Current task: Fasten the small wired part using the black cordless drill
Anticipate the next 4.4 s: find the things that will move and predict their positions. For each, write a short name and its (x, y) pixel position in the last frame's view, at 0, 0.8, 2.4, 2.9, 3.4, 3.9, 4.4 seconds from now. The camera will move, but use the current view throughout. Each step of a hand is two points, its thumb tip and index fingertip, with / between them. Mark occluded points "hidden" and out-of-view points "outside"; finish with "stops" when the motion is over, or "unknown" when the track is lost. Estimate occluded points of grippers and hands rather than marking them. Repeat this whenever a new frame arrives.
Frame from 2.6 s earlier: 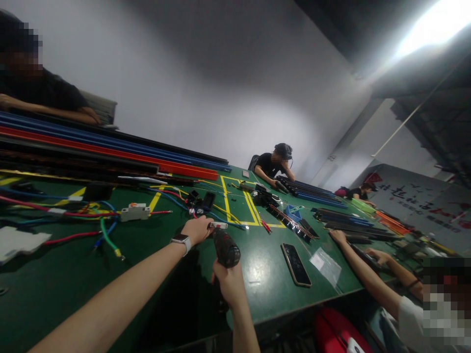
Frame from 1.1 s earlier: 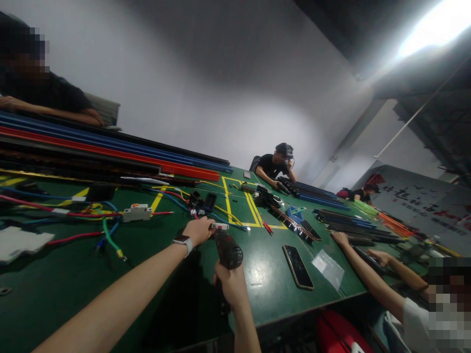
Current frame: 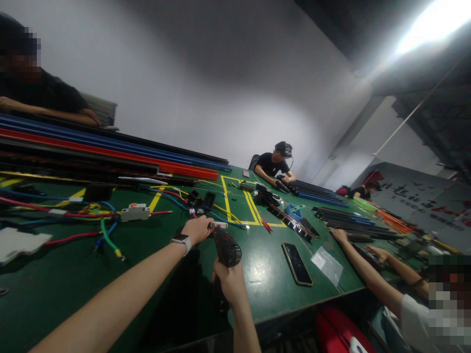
black cordless drill: (227, 249) (227, 250) (237, 255) (248, 214) (235, 210) (239, 213) (239, 213)
small white wired part: (219, 225) (219, 224) (219, 226) (216, 225) (219, 222) (217, 217) (215, 213)
left hand: (216, 226)/(213, 225) (215, 226)/(213, 225) (217, 226)/(213, 224) (216, 226)/(212, 223) (217, 223)/(214, 220) (215, 220)/(214, 218) (213, 215)/(216, 211)
right hand: (218, 265)/(215, 266) (218, 264)/(216, 263) (226, 269)/(223, 265) (245, 216)/(250, 208) (235, 214)/(243, 207) (255, 210)/(257, 208) (262, 223)/(265, 221)

